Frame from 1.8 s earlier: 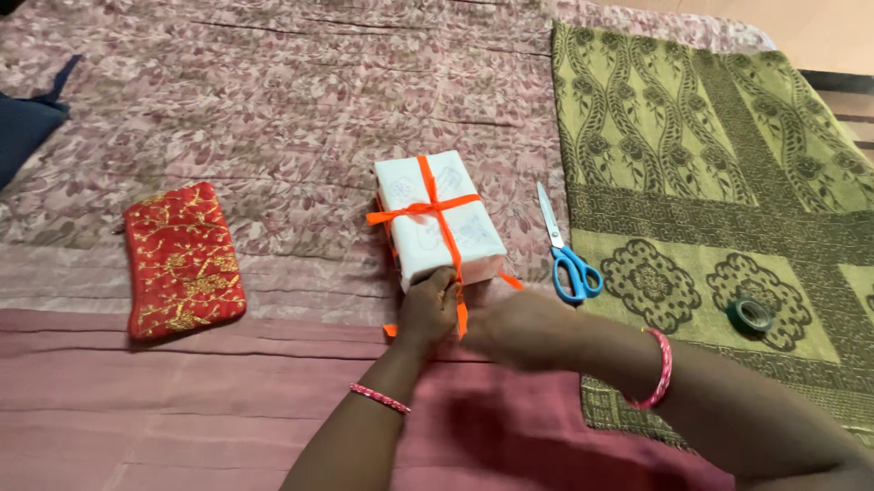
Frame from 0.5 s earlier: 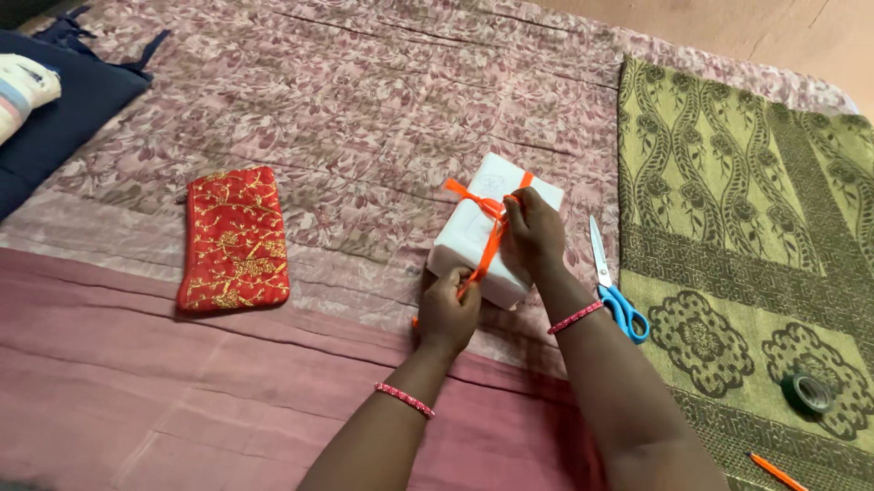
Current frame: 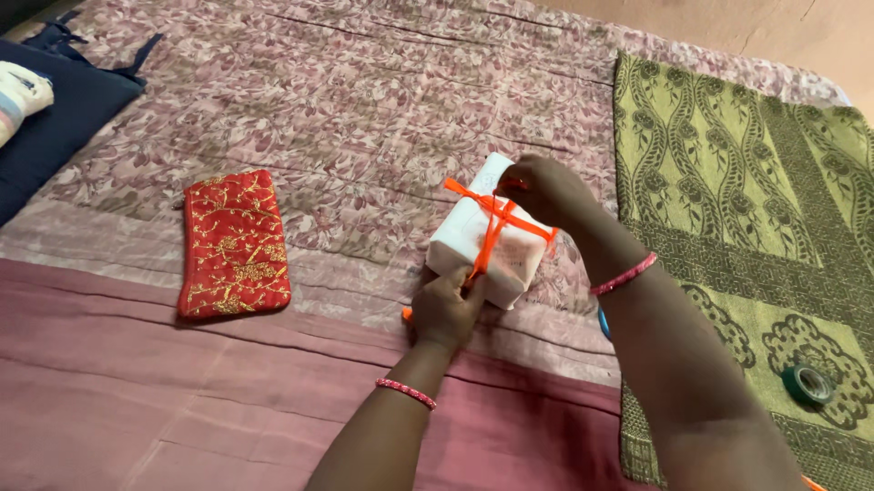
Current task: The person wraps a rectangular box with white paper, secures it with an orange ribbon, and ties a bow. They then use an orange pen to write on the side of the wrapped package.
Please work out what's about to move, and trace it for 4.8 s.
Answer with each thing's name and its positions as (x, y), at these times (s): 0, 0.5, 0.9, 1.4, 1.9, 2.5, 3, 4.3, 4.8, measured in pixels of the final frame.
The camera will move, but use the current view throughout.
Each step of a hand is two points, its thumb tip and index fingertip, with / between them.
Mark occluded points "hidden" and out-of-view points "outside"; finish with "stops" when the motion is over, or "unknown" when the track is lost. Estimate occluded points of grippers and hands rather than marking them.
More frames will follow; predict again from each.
white paper-wrapped box: (492, 232) (500, 228) (500, 219) (505, 217) (506, 218) (504, 220) (505, 219) (501, 227) (500, 224)
orange ribbon: (496, 221) (464, 244) (498, 218) stops
left hand: (482, 277)/(474, 277) (477, 273)/(470, 283) (472, 272)/(473, 268) (465, 279)/(468, 274) (473, 295)/(479, 275) (469, 280)/(475, 278) (467, 274)/(482, 274) stops
right hand: (500, 192)/(506, 188) (415, 221)/(399, 187) (483, 291)/(471, 270) (483, 284)/(475, 269) (477, 288)/(471, 280) (483, 283)/(477, 268) (482, 277)/(483, 268) (493, 283)/(494, 280) (480, 295)/(483, 284)

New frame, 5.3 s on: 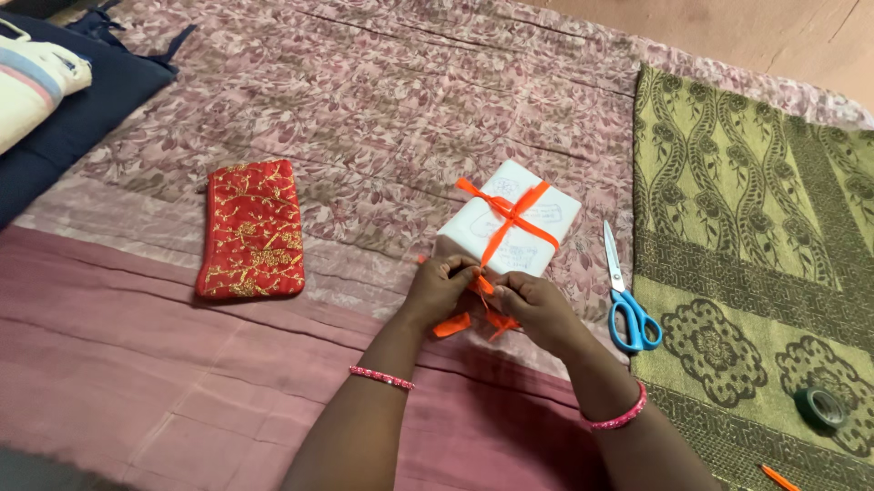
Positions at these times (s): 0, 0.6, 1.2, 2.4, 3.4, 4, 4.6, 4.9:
white paper-wrapped box: (509, 226) (507, 231) (508, 237) (501, 230) (529, 227) (522, 216) stops
orange ribbon: (508, 224) (505, 230) (506, 234) (501, 220) (503, 259) (522, 221) stops
left hand: (477, 270)/(483, 275) (472, 271)/(477, 276) (465, 265)/(455, 266) (454, 255)/(463, 249) (505, 286)/(514, 284) (492, 279)/(503, 286) (492, 279)/(505, 284) (503, 284)/(495, 300)
right hand: (497, 291)/(492, 296) (485, 323)/(497, 298) (544, 264)/(548, 263) (496, 327)/(496, 321) (492, 226)/(477, 195) (507, 285)/(493, 268) (502, 284)/(491, 264) (501, 288)/(501, 272)

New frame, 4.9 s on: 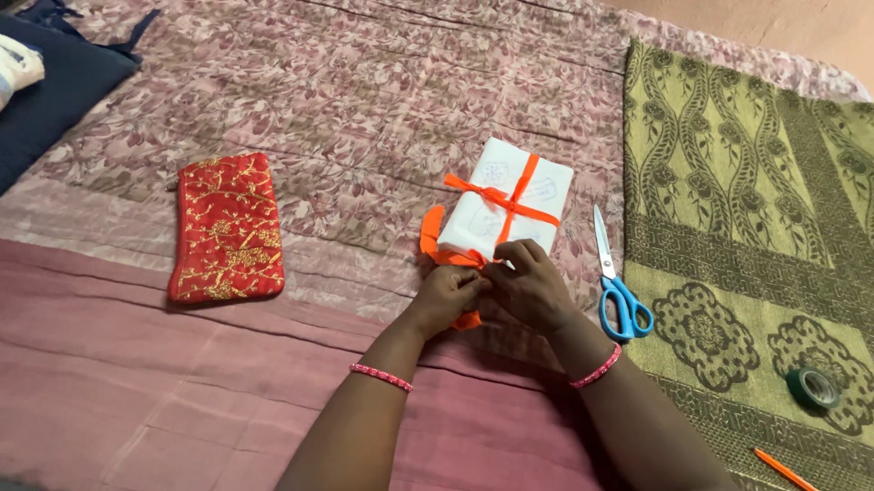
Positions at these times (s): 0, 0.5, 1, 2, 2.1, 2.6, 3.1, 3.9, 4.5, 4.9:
white paper-wrapped box: (505, 207) (498, 206) (500, 206) (504, 208) (502, 207) (502, 214) (495, 225) (482, 234) (513, 316) (515, 325)
orange ribbon: (508, 211) (505, 211) (507, 212) (504, 212) (502, 210) (505, 210) (500, 215) (470, 235) (509, 317) (521, 334)
left hand: (487, 283)/(480, 299) (477, 273)/(472, 287) (479, 274)/(477, 290) (456, 264)/(456, 261) (452, 265)/(449, 257) (431, 227)/(418, 215) (445, 241)/(447, 237) (428, 250)/(458, 240) (457, 298)/(480, 260) (456, 274)/(462, 235)
right hand: (486, 287)/(485, 271) (509, 277)/(505, 254) (487, 289)/(496, 273) (540, 247)/(549, 250) (540, 244)/(541, 236) (582, 224)/(578, 225) (550, 244)/(536, 210) (548, 267)/(559, 213) (631, 253)/(584, 217) (611, 299)/(588, 213)

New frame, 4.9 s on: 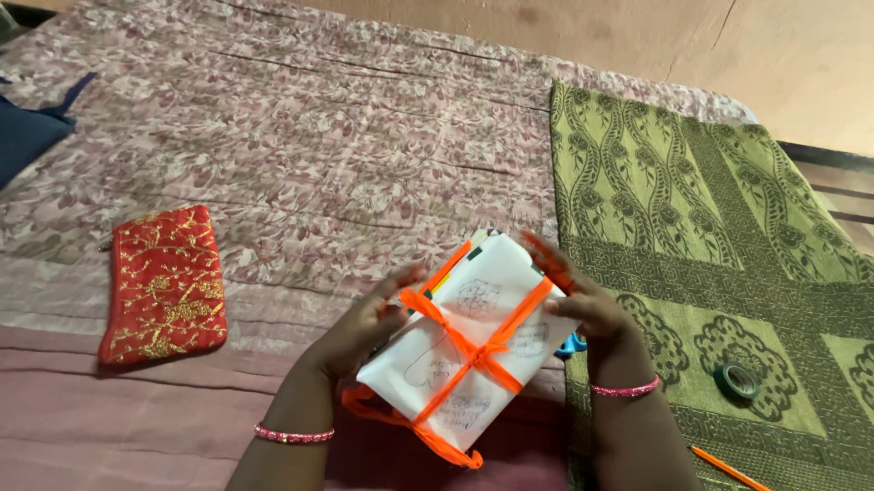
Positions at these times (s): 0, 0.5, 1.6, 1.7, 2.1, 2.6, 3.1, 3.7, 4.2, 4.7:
white paper-wrapped box: (468, 348) (505, 223) (473, 281) (470, 286) (466, 291) (470, 286) (468, 282) (482, 273) (468, 279) (461, 283)
orange ribbon: (475, 356) (495, 221) (468, 305) (465, 310) (463, 280) (465, 257) (473, 251) (481, 292) (466, 298) (459, 300)
left hand: (407, 305)/(414, 268) (385, 284)/(371, 273) (403, 304)/(381, 243) (399, 294)/(379, 248) (363, 270)/(407, 261) (355, 260)/(403, 252) (359, 265)/(410, 255) (398, 281)/(393, 290) (372, 270)/(352, 252) (400, 294)/(394, 280)
right hand: (550, 313)/(524, 237) (571, 246)/(596, 201) (567, 294)/(561, 230) (554, 286)/(547, 234) (538, 245)/(496, 248) (506, 253)/(472, 259) (493, 292)/(491, 290) (521, 284)/(517, 274) (575, 244)/(570, 234) (478, 279)/(477, 269)

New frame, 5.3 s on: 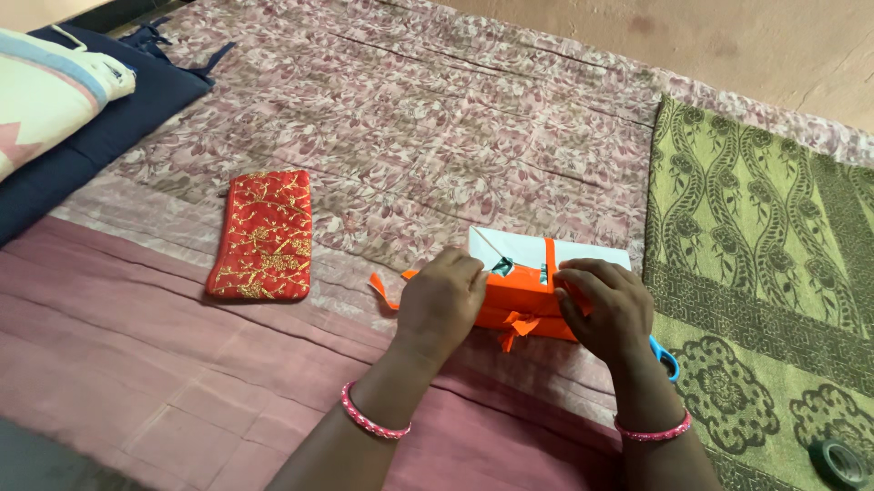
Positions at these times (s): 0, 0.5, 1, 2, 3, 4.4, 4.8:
orange ribbon: (539, 300) (539, 300) (536, 299) (537, 280) (541, 288) (542, 253) (539, 278)
left hand: (484, 276)/(479, 272) (478, 277)/(476, 271) (479, 314)/(474, 286) (485, 293)/(510, 263) (492, 297)/(509, 255) (434, 248)/(457, 241) (438, 243)/(399, 197)
right hand: (559, 286)/(561, 277) (557, 288)/(559, 279) (555, 285)/(557, 278) (534, 301)/(525, 284) (655, 285)/(654, 268) (624, 265)/(588, 253) (620, 282)/(653, 229)

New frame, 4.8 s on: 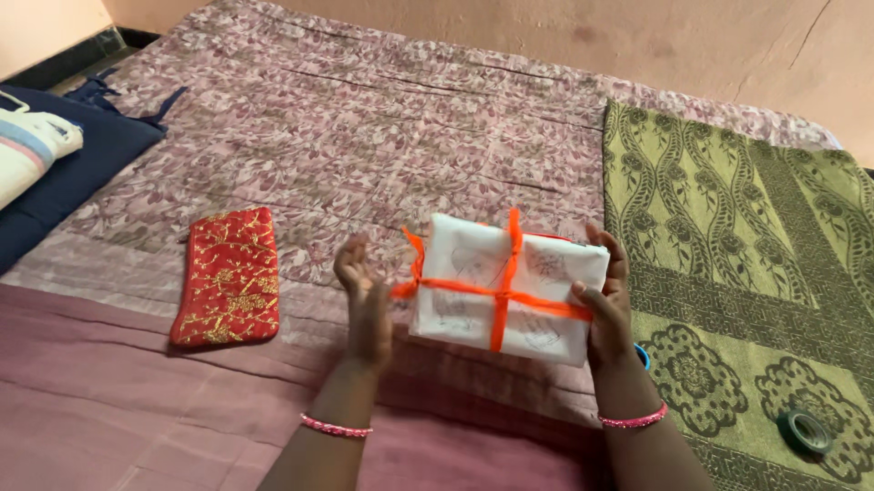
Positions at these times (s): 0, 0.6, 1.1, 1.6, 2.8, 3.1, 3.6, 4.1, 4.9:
white paper-wrapped box: (508, 289) (479, 295) (511, 250) (490, 279) (524, 264) (507, 270) (518, 258) (464, 263) (474, 308)
orange ribbon: (503, 293) (471, 302) (517, 255) (492, 283) (528, 275) (525, 272) (513, 270) (457, 267) (483, 304)
left hand: (397, 271)/(356, 229) (411, 276)/(431, 266) (449, 305)/(449, 289) (466, 313)/(469, 296) (426, 285)/(430, 271) (457, 294)/(454, 270) (411, 280)/(415, 275) (392, 273)/(402, 263) (386, 269)/(391, 262)
right hand: (577, 289)/(601, 235) (586, 287)/(572, 234) (541, 285)/(536, 256) (531, 302)/(534, 261) (555, 283)/(524, 271) (559, 297)/(536, 289) (546, 303)/(582, 255) (585, 275)/(564, 245) (551, 291)/(554, 264)

